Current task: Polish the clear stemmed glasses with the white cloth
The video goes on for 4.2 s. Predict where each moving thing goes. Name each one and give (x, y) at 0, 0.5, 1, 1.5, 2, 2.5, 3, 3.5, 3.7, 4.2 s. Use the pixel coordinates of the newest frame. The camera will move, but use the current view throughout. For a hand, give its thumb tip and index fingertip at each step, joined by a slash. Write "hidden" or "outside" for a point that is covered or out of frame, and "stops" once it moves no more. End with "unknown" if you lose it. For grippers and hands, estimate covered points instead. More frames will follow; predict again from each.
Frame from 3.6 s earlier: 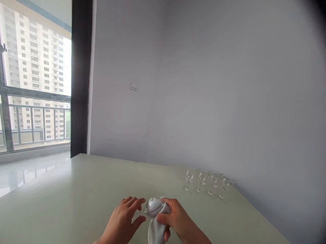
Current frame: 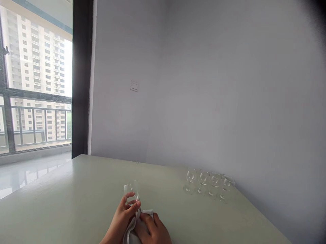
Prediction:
white cloth: (135, 227) (140, 228) (138, 231) (148, 225) (150, 221) (147, 226) (151, 225) (120, 231) stops
clear stemmed glass: (132, 197) (134, 199) (136, 200) (132, 196) (124, 195) (137, 208) (116, 194) (145, 217) (151, 209) (190, 192)
left hand: (139, 200)/(134, 194) (140, 201)/(138, 199) (141, 203)/(141, 200) (137, 197)/(138, 199) (135, 197)/(129, 191) (147, 213)/(136, 203) (127, 193)/(120, 191) (153, 216)/(149, 214) (151, 223)/(147, 204) (148, 240)/(152, 233)
right hand: (136, 230)/(137, 218) (142, 233)/(137, 230) (141, 231)/(139, 234) (145, 219)/(141, 221) (152, 214)/(144, 220) (140, 226)/(141, 229) (136, 241)/(133, 221) (149, 232)/(146, 225) (152, 222)/(148, 218) (187, 195)/(185, 194)

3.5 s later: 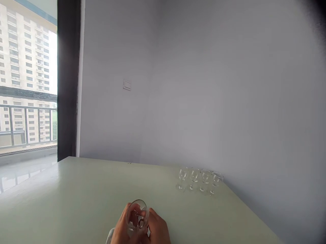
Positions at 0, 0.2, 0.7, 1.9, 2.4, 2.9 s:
white cloth: (111, 237) (111, 237) (111, 237) (111, 237) (143, 238) (146, 234)
clear stemmed glass: (138, 218) (144, 210) (183, 190) (187, 191) stops
left hand: (146, 217)/(142, 215) (144, 224)/(140, 205) (141, 241)/(145, 234) (143, 242)/(147, 234) (139, 220)/(142, 213) unknown
right hand: (142, 233)/(139, 227) (145, 223)/(141, 219) (180, 193)/(178, 193) (190, 205)/(192, 205) (163, 228)/(158, 226) outside/(123, 241)

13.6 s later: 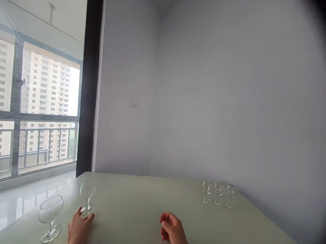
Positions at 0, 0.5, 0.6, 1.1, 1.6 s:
clear stemmed glass: (206, 190) (206, 190) (206, 190) (200, 190) (159, 192)
right hand: (162, 220)/(162, 218) (204, 196)/(207, 194) (203, 193)/(204, 193) (197, 192)/(196, 193) (155, 200)/(155, 198)

